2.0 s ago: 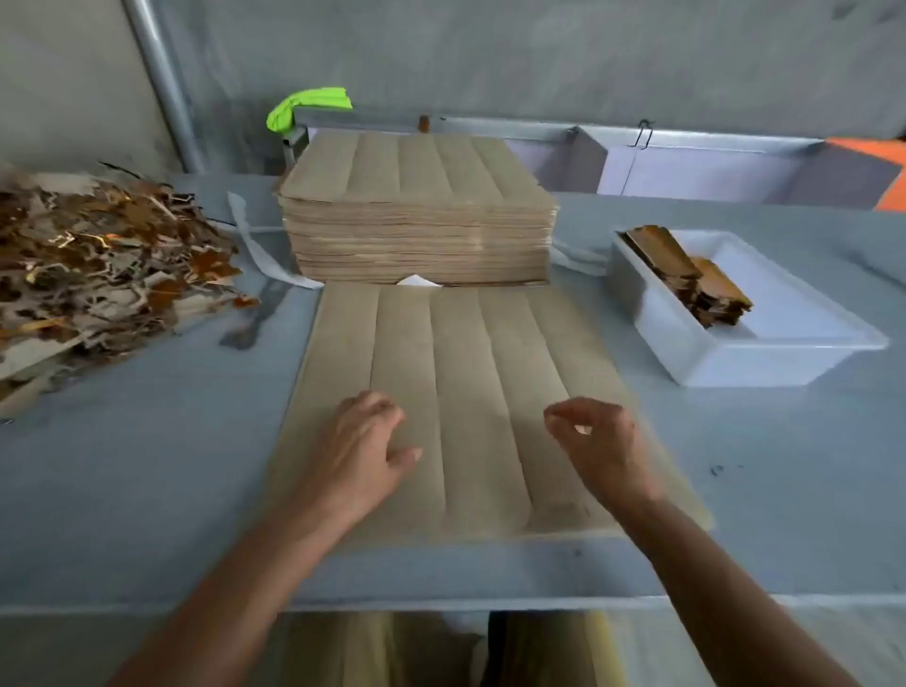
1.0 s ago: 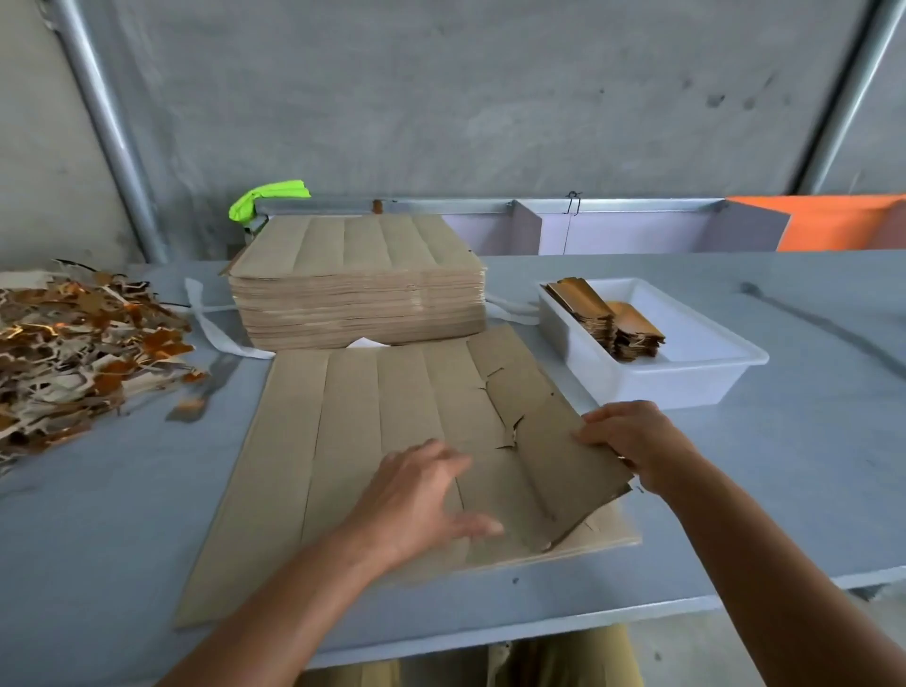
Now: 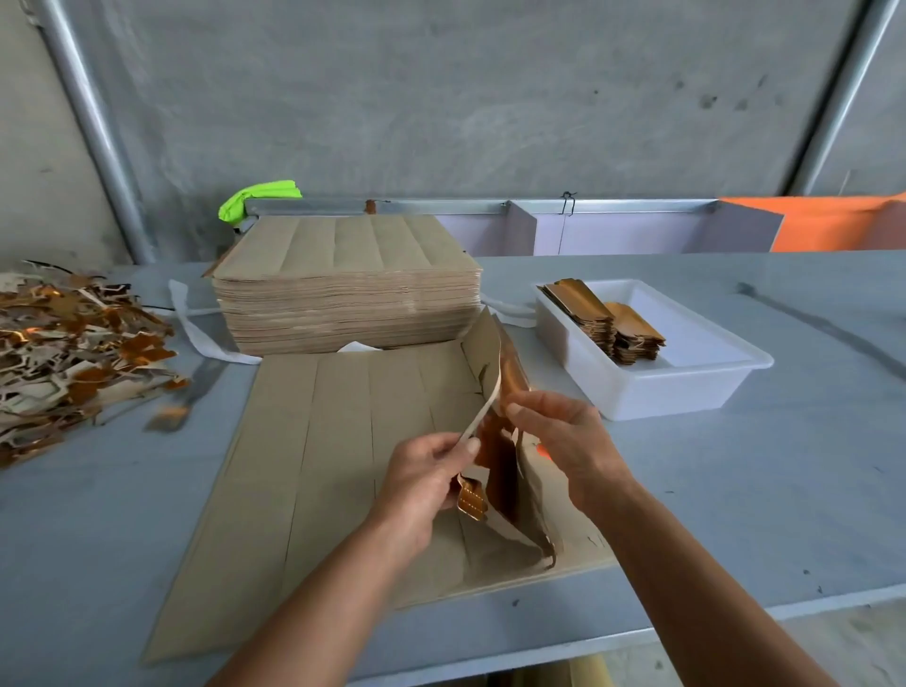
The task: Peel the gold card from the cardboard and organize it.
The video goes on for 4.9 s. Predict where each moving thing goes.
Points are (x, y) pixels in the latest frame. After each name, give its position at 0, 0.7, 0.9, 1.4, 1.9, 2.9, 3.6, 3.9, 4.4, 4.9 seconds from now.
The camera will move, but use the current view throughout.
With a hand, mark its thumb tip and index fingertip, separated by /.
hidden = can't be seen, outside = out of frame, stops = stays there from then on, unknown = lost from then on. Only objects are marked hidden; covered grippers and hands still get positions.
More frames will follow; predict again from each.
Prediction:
die-cut cardboard sheet with gold underside: (379, 475) (374, 472) (374, 470) (373, 468) (370, 480) (372, 474) (362, 468) (363, 460) (358, 467) (358, 457)
bunch of gold cards with brown backs: hidden hidden hidden hidden (558, 439) (501, 400) (518, 382) (497, 379) (558, 408) (501, 346)
left hand: (476, 444)/(483, 446) (469, 487)/(478, 460) (464, 490)/(478, 463) (496, 444)/(501, 435) (414, 429)/(421, 435) (453, 420)/(458, 424) (445, 410)/(458, 418) (486, 405)/(476, 426) (405, 419)/(419, 408) (410, 411)/(441, 378)
right hand: (505, 405)/(499, 407) (458, 451)/(475, 434) (474, 464)/(487, 456) (497, 454)/(487, 461) (570, 439)/(571, 435) (492, 417)/(490, 395) (521, 386)/(506, 391) (499, 384)/(491, 390) (565, 407)/(579, 381) (520, 356)/(502, 348)

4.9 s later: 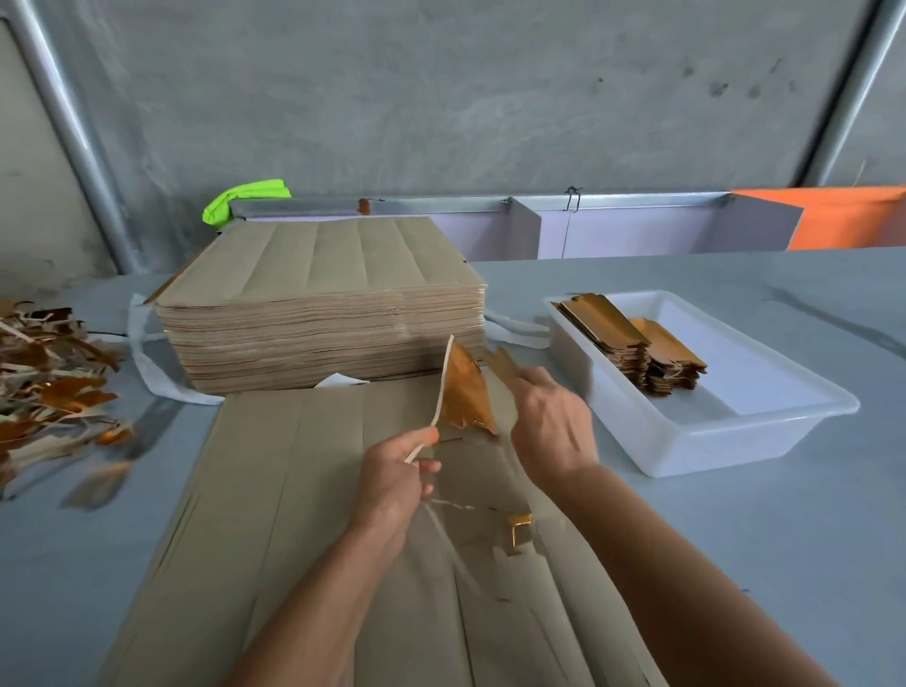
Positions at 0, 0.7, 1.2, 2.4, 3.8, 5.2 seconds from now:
die-cut cardboard sheet with gold underside: (333, 538) (330, 525) (332, 524) (331, 517) (332, 516) (327, 536)
bunch of gold cards with brown backs: (512, 390) (455, 401) (485, 396) (482, 386) (465, 385) (502, 331)
left hand: (399, 473)/(438, 428) (422, 392)/(422, 417) (445, 386)/(456, 395) (431, 430)/(431, 449) (427, 344)/(359, 335) (446, 450)/(449, 464)
right hand: (537, 403)/(514, 390) (453, 413)/(453, 417) (441, 374)/(462, 398) (496, 369)/(496, 371) (458, 360)/(457, 366) (512, 323)/(515, 319)

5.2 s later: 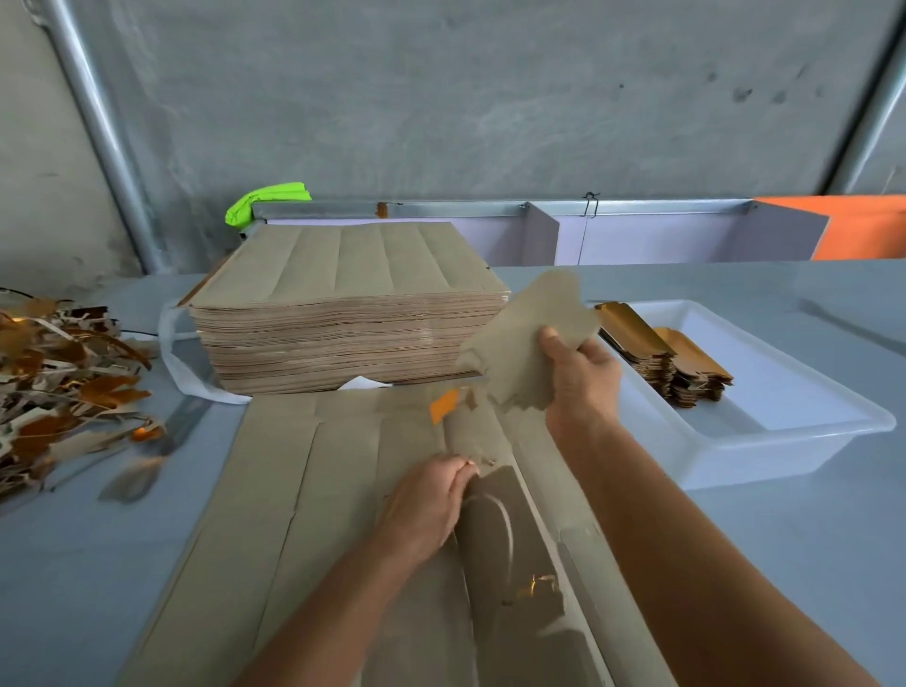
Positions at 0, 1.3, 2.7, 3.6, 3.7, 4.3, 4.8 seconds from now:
die-cut cardboard sheet with gold underside: (354, 538) (360, 579) (326, 642) (303, 656) (305, 652) (299, 640) (292, 638)
bunch of gold cards with brown backs: (531, 340) (533, 444) (585, 514) (589, 526) (601, 504) (552, 537) (605, 504)
left hand: (471, 457)/(473, 470) (505, 581)/(485, 507) outside/(469, 562) (465, 638)/(478, 632) (461, 599)/(474, 595) (503, 559)/(470, 496) (431, 652)/(458, 600)
right hand: (540, 331)/(543, 328) (554, 409)/(554, 416) (600, 473)/(567, 475) (599, 500)/(572, 483) (611, 484)/(577, 465) (549, 482)/(560, 501) (629, 482)/(621, 463)

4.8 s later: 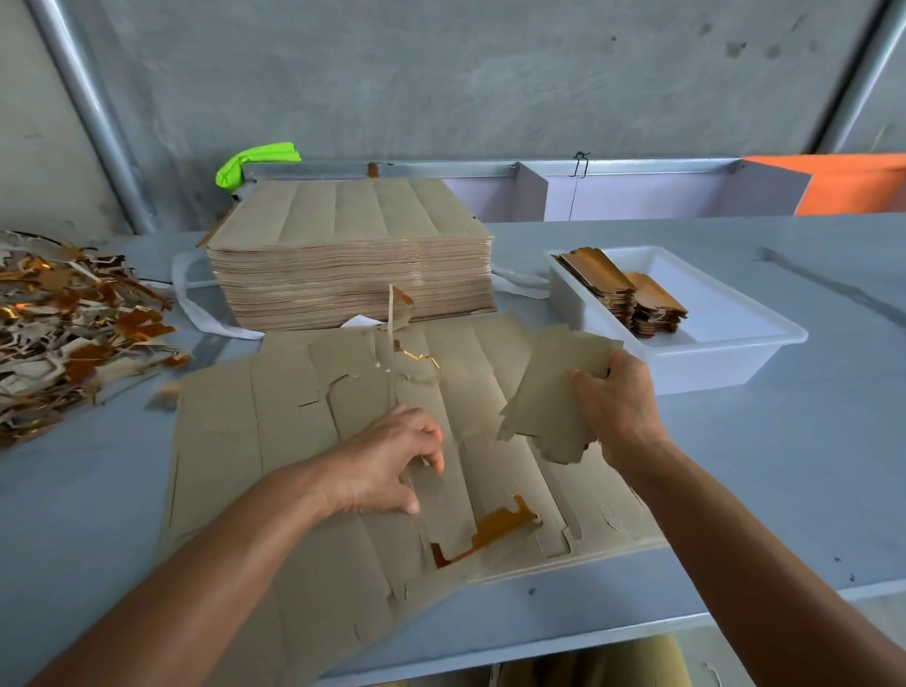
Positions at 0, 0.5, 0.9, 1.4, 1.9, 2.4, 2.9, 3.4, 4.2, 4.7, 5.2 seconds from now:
die-cut cardboard sheet with gold underside: (319, 489) (350, 486) (337, 485) (338, 477) (337, 474) (320, 461) (324, 470) (333, 461) (328, 496) (326, 493) (318, 498)
bunch of gold cards with brown backs: (561, 392) (499, 442) (494, 466) (486, 473) (549, 449) (605, 385) (579, 375) (462, 350) (444, 425) (485, 391) (501, 396)
left hand: (425, 500)/(445, 467) (436, 439)/(452, 394) (451, 415)/(425, 402) (400, 441)/(411, 438) (353, 408)/(354, 404) (349, 411)/(351, 408) (396, 410)/(396, 412) (270, 409)/(288, 406) (388, 388)/(393, 373) (382, 405)/(373, 407) (371, 402)/(381, 392)
right hand: (580, 375)/(574, 360) (434, 432)/(462, 454) (458, 432)/(471, 455) (482, 448)/(493, 454) (555, 427)/(555, 427) (620, 364)/(622, 365) (599, 355)/(622, 290) (451, 325)/(449, 334) (420, 417)/(409, 406) (507, 375)/(508, 379) (524, 377)/(512, 359)

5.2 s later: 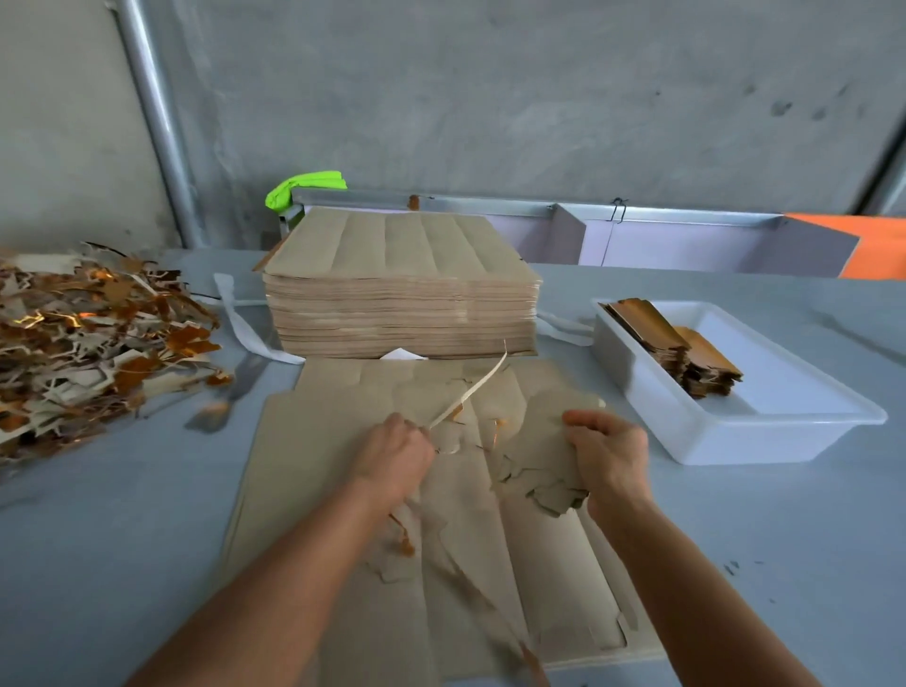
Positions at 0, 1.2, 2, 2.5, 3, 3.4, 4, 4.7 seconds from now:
die-cut cardboard sheet with gold underside: (347, 538) (382, 518) (393, 499) (374, 487) (407, 506) (393, 483) (418, 507) (423, 506)
bunch of gold cards with brown backs: (549, 450) (471, 425) (476, 407) (516, 439) (523, 447) (541, 451) (511, 441) (505, 438)
left hand: (409, 440)/(419, 430) (416, 409)/(416, 421) (386, 394)/(401, 400) (325, 397)/(348, 395) (517, 450)/(507, 340) (379, 316)/(414, 334) (448, 443)/(435, 440) (393, 373)/(451, 405)
right hand: (575, 432)/(564, 412) (475, 392)/(465, 404) (469, 412)/(483, 399) (527, 419)/(522, 406) (509, 397)/(501, 383) (529, 424)/(496, 404) (522, 407)/(509, 414) (487, 363)/(495, 399)

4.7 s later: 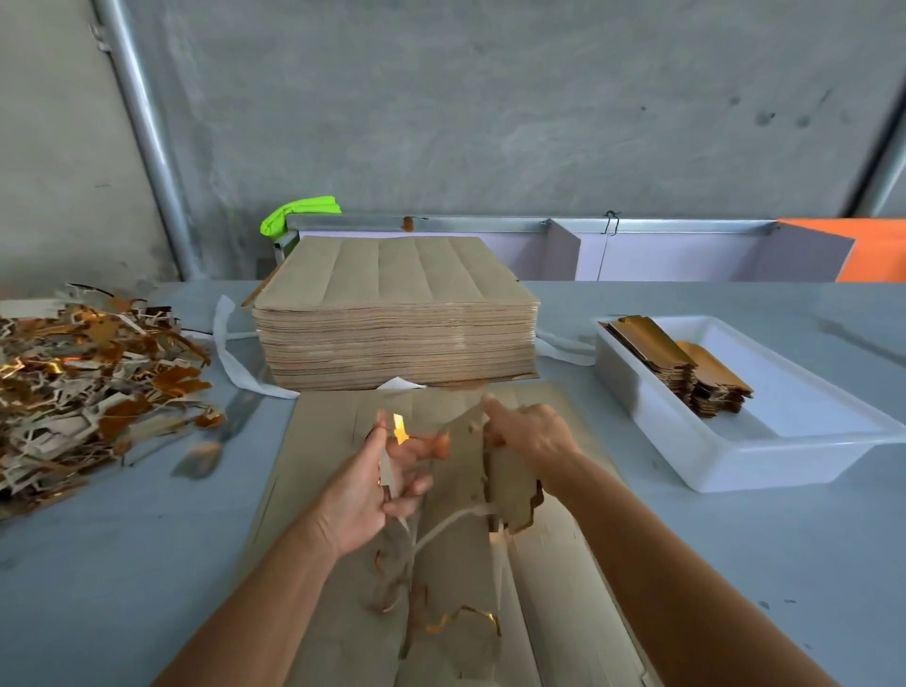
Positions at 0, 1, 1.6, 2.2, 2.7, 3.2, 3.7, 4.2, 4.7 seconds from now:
die-cut cardboard sheet with gold underside: (425, 559) (401, 545) (411, 546) (408, 591) (423, 580) (414, 583) (423, 584) (432, 590) (425, 595)
bunch of gold cards with brown backs: (510, 475) (497, 457) (497, 457) (508, 446) (527, 439) (544, 481) (539, 496) (527, 466) (510, 461)
left hand: (388, 412)/(450, 445) (388, 410)/(344, 367) (351, 339)/(363, 345) (398, 429)/(376, 355) (450, 492)/(452, 483) (402, 430)/(418, 441) (406, 424)/(423, 425) (447, 441)/(459, 438) (458, 469)/(453, 484)
right hand: (487, 396)/(497, 432) (465, 428)/(471, 429) (481, 428)/(477, 418) (517, 434)/(522, 427) (542, 419)/(551, 410) (550, 448)/(514, 359) (524, 473)/(501, 370) (525, 447)/(534, 394) (499, 448)/(503, 428)

